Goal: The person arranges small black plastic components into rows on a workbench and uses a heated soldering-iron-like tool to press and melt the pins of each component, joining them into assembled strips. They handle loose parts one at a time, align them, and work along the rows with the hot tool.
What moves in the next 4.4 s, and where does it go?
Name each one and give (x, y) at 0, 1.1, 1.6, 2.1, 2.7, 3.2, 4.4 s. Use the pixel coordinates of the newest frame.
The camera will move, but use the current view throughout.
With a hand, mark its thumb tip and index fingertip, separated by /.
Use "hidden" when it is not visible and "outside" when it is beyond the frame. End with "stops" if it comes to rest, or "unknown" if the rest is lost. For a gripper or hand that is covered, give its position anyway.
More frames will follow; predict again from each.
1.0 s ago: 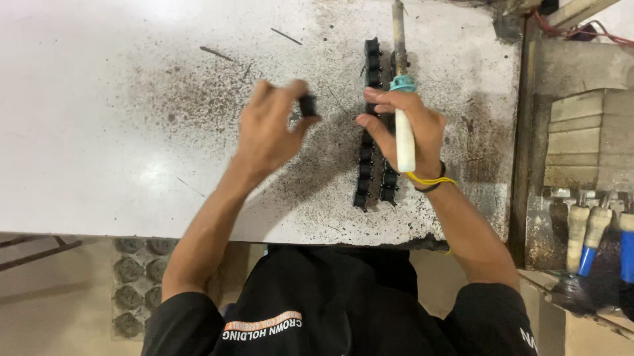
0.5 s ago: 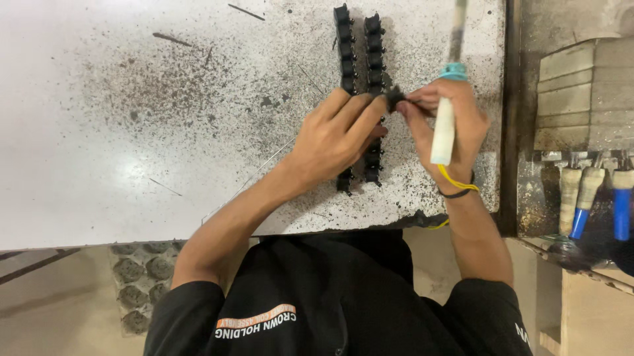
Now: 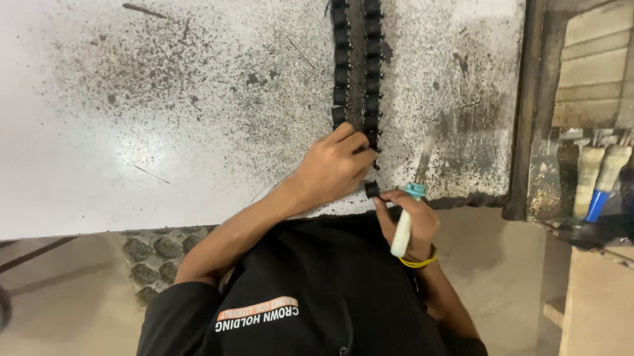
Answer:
soldering iron with white handle and teal collar: (415, 191) (439, 230) (437, 225) (434, 222) (436, 221) (461, 224) (433, 243)
thin silver solder wire: (266, 191) hidden hidden hidden hidden hidden (293, 211)
left hand: (365, 166)/(368, 160) (357, 177)/(370, 163) (359, 179)/(369, 166) (361, 177)/(370, 165) (363, 179)/(369, 170) (354, 182)/(362, 163) (368, 206)/(374, 190)
right hand: (376, 197)/(397, 195) (443, 239)/(448, 219) (438, 230)/(448, 213) (431, 226)/(442, 208) (431, 224)/(442, 209) (459, 229)/(462, 210) (433, 245)/(441, 229)

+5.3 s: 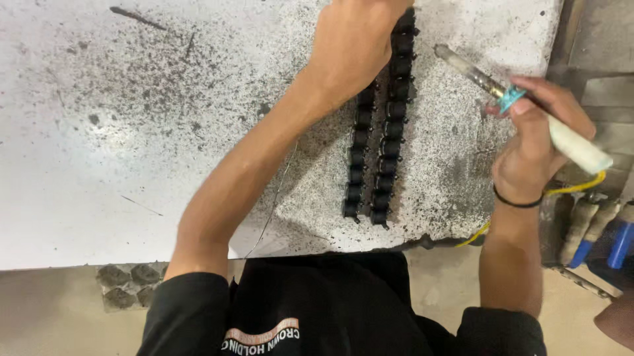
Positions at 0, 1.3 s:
soldering iron with white handle and teal collar: (510, 99) (493, 57)
right hand: (527, 108)/(530, 88) (503, 58)/(500, 39)

